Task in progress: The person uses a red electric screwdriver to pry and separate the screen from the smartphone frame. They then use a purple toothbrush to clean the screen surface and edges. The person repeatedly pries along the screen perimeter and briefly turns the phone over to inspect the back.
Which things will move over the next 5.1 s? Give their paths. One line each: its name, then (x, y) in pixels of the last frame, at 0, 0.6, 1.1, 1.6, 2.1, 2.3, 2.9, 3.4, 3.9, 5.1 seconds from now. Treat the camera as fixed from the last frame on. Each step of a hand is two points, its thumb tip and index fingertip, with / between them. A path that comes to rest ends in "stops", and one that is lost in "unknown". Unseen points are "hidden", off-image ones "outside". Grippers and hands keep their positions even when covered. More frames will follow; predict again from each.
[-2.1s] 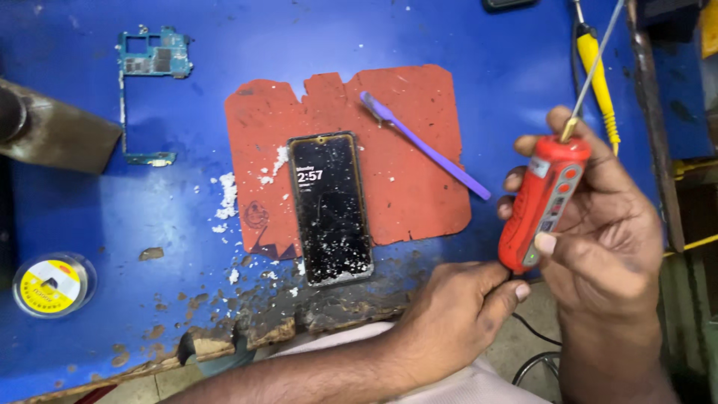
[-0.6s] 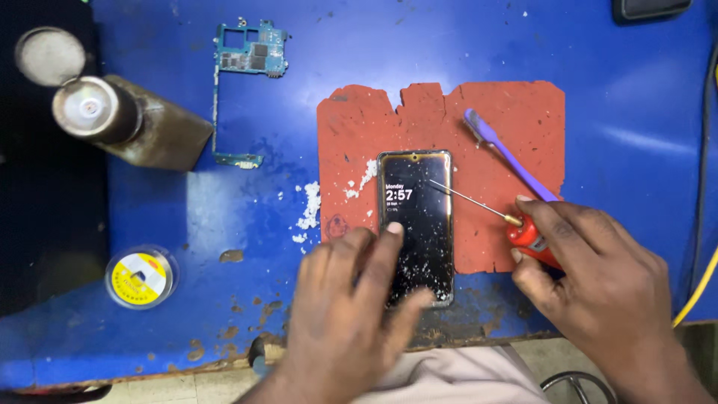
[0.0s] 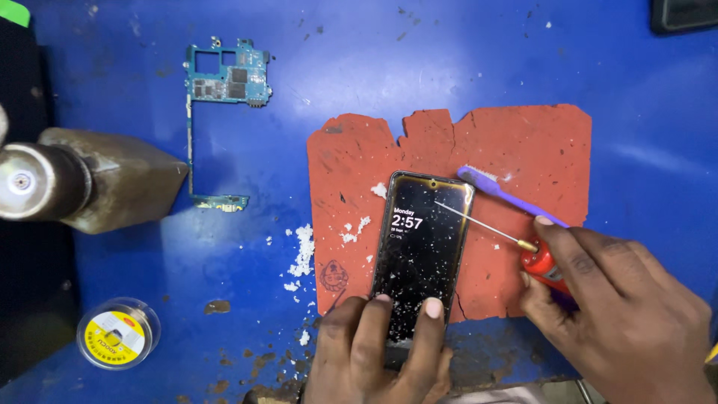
red electric screwdriver: (541, 259) (544, 265) (544, 266) (543, 273) (540, 274) (536, 278) (535, 284) (537, 283) (541, 290) (541, 293)
black smartphone: (420, 264) (413, 271) (412, 270) (409, 273) (402, 274) (401, 274) (399, 275) (396, 272) stops
left hand: (442, 343)/(437, 307) (431, 347)/(424, 321) (429, 349)/(416, 319) (423, 347)/(407, 321) (413, 355)/(386, 333) (414, 355)/(382, 330) (411, 354)/(384, 336) (386, 353)/(378, 330) (377, 355)/(352, 322) (373, 352)/(349, 324)
right hand: (528, 273)/(549, 221) (534, 275)/(550, 225) (532, 280)/(550, 226) (535, 285)/(553, 232) (531, 287)/(546, 239) (531, 289)/(543, 241) (534, 293)/(544, 245) (533, 292)/(544, 243) (539, 296)/(551, 253) (533, 300)/(546, 254)

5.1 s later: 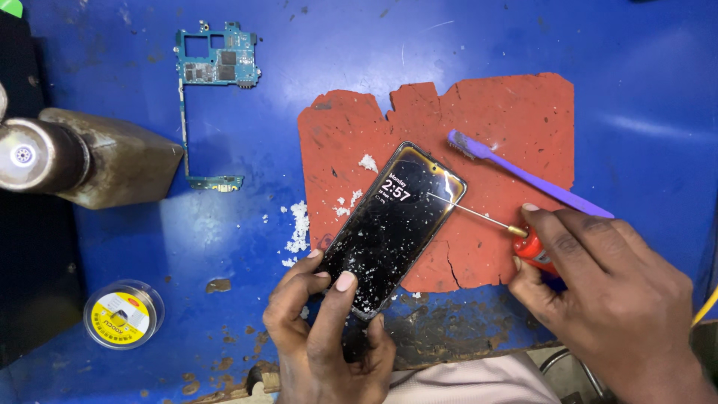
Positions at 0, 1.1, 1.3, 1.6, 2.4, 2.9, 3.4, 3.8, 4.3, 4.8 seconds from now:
red electric screwdriver: (531, 247) (505, 245) (506, 243) (509, 243) (445, 278) (437, 292) (431, 311) (416, 314) stops
black smartphone: (388, 236) (384, 232) (383, 232) (383, 232) (369, 242) (359, 248) (349, 255) (342, 260) stops
left hand: (372, 315)/(345, 278) (373, 318)/(342, 279) (372, 319)/(341, 280) (373, 320)/(339, 282) (363, 333)/(293, 276) (359, 335)/(279, 281) (356, 339)/(268, 283) (349, 341)/(263, 288) stops
right hand: (524, 256)/(534, 207) (502, 256)/(510, 207) (500, 253)/(507, 210) (502, 253)/(507, 206) (441, 291)/(444, 242) (439, 304)/(436, 258) (434, 316)/(424, 275) (419, 319)/(412, 281) stops

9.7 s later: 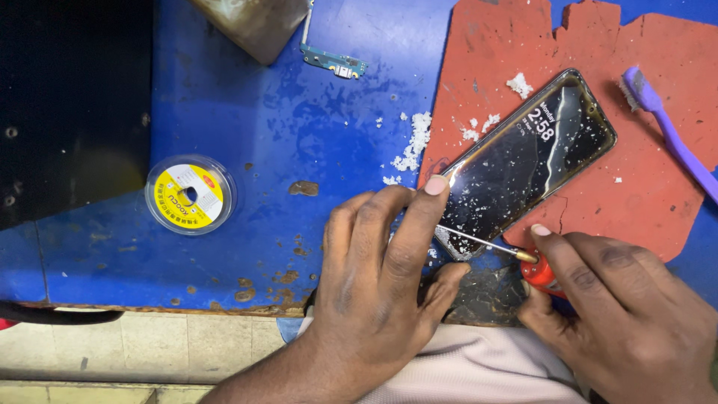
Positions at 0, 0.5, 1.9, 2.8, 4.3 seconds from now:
red electric screwdriver: (538, 270) (546, 274) (554, 285) (554, 287) (545, 276)
right hand: (527, 280)/(543, 231) (537, 279)/(547, 230) (542, 294)/(557, 249) (543, 293)/(561, 247) (530, 284)/(546, 237)

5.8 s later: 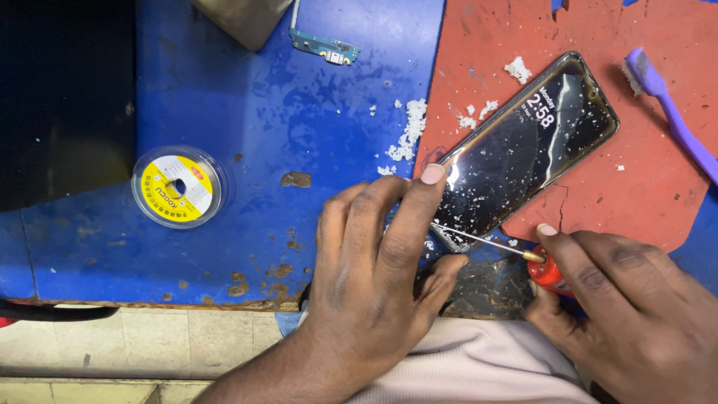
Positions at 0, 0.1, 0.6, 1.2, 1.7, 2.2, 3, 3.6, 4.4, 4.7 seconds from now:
red electric screwdriver: (546, 269) (547, 269) (544, 268) (546, 267) (546, 267) (551, 269) (552, 274) (556, 274) stops
right hand: (536, 280)/(549, 233) (536, 279)/(547, 237) (534, 276)/(550, 229) (537, 277)/(546, 229) (534, 278)/(547, 234) (543, 278)/(551, 238) (547, 282)/(552, 245) (550, 281)/(558, 234) (555, 279)/(559, 237) (556, 281)/(562, 236)

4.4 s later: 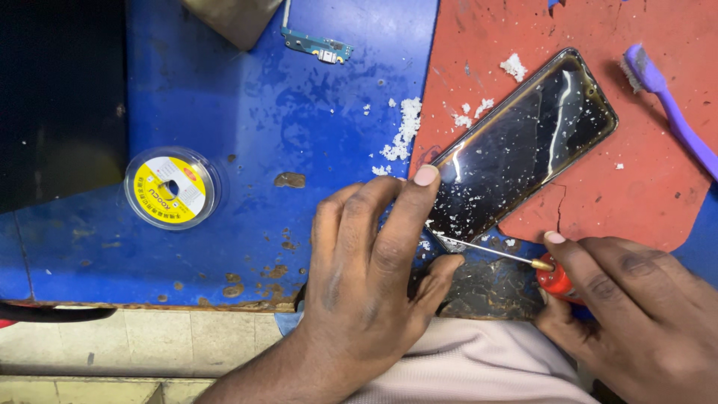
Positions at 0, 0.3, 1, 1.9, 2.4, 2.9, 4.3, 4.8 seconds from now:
red electric screwdriver: (555, 277) (556, 277) (561, 277) (569, 286) (568, 288) (564, 286) (555, 279) (560, 281)
right hand: (553, 278)/(557, 236) (554, 280)/(559, 234) (559, 275)/(564, 237) (570, 288)/(573, 245) (569, 295)/(573, 246) (557, 292)/(565, 247) (557, 280)/(561, 235) (553, 286)/(561, 236)

